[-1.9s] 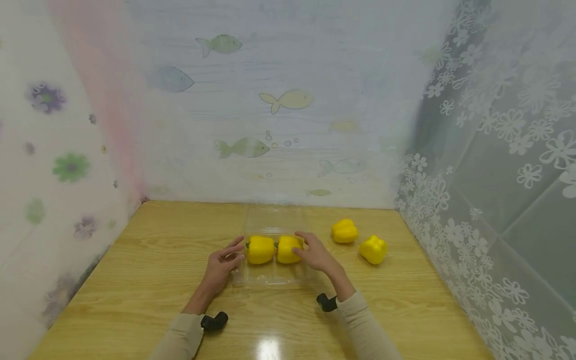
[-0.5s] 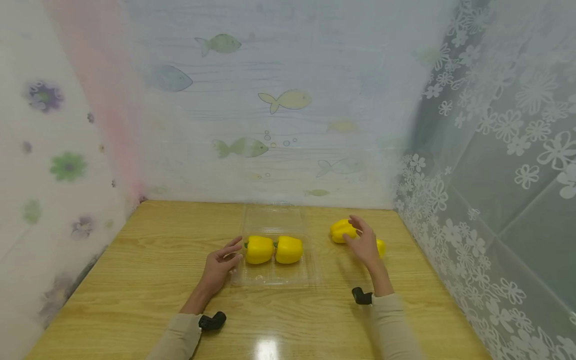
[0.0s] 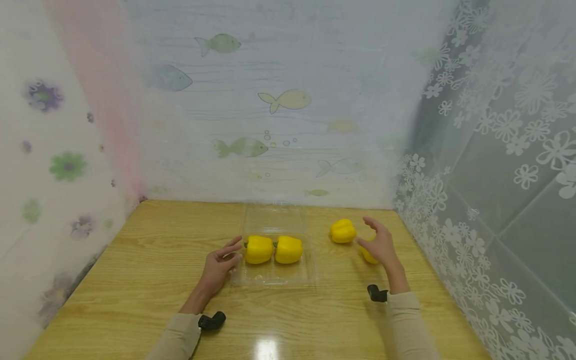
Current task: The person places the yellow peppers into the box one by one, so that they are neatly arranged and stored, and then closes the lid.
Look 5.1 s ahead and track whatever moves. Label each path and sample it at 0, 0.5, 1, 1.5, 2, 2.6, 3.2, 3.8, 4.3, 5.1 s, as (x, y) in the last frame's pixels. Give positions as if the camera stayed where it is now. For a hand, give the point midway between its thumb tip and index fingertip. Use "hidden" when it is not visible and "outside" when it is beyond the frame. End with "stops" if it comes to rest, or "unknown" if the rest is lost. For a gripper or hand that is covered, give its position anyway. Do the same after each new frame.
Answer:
yellow bell pepper: (370, 252) (378, 251) (385, 252) (379, 251) (370, 251) (365, 251) (361, 251) (356, 251) (352, 253) (346, 255)
right hand: (358, 229) (376, 236) (384, 244) (375, 246) (367, 246) (363, 246) (359, 247) (353, 247) (350, 250) (347, 252)

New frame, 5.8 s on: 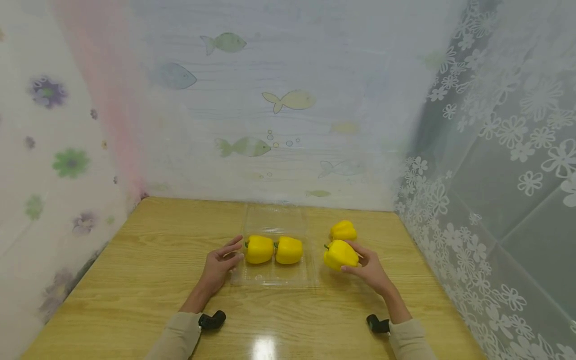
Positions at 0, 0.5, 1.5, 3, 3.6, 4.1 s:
yellow bell pepper: (341, 256) (336, 256) (331, 255) (318, 254) (306, 256) (292, 259)
right hand: (340, 253) (335, 254) (330, 252) (318, 251) (307, 252) (290, 255)

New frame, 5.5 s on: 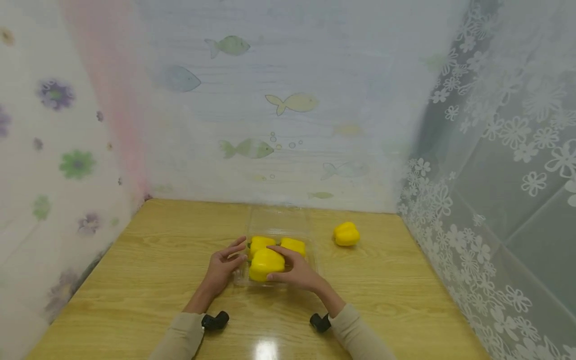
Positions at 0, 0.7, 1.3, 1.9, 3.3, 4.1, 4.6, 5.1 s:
right hand: (264, 260) (264, 259) (263, 263) (261, 263) (263, 265) (266, 263) (282, 251) (307, 237)

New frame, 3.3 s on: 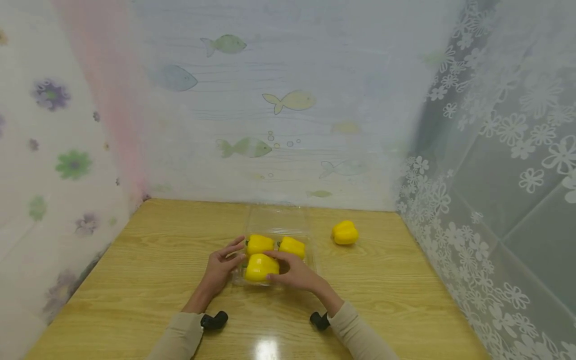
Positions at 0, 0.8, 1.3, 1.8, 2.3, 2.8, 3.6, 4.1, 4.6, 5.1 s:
right hand: (261, 265) (265, 262) (280, 251) (305, 236) (333, 229) (348, 226) stops

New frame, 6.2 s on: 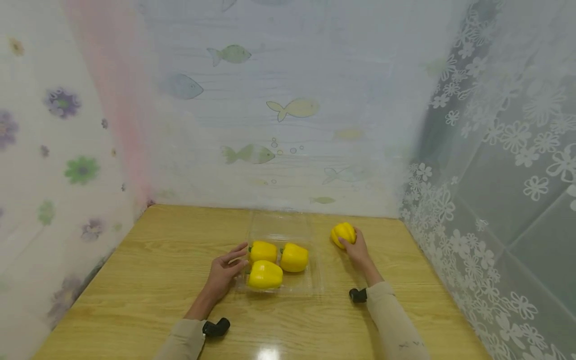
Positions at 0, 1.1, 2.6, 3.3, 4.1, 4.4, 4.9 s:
yellow bell pepper: (343, 236) (342, 237) (330, 243) (323, 252) (311, 262) (305, 268) (302, 270)
right hand: (344, 232) (342, 234) (330, 241) (322, 249) (309, 259) (303, 264) (299, 267)

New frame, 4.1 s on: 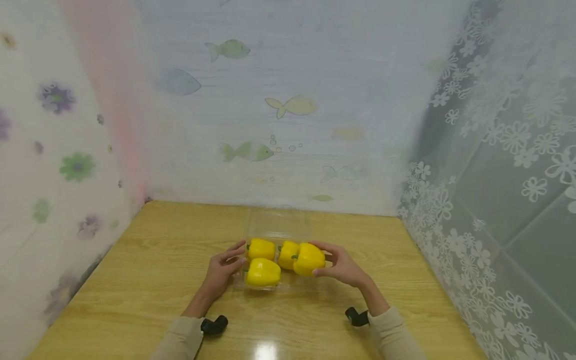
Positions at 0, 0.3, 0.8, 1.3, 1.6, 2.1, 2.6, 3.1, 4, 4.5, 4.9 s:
yellow bell pepper: (309, 260) (302, 266) (300, 269) (298, 270) (298, 271) (297, 272) stops
right hand: (307, 257) (300, 262) (297, 265) (295, 266) (294, 266) (292, 266) (289, 266) (288, 267) (291, 267) (293, 268) (297, 259)

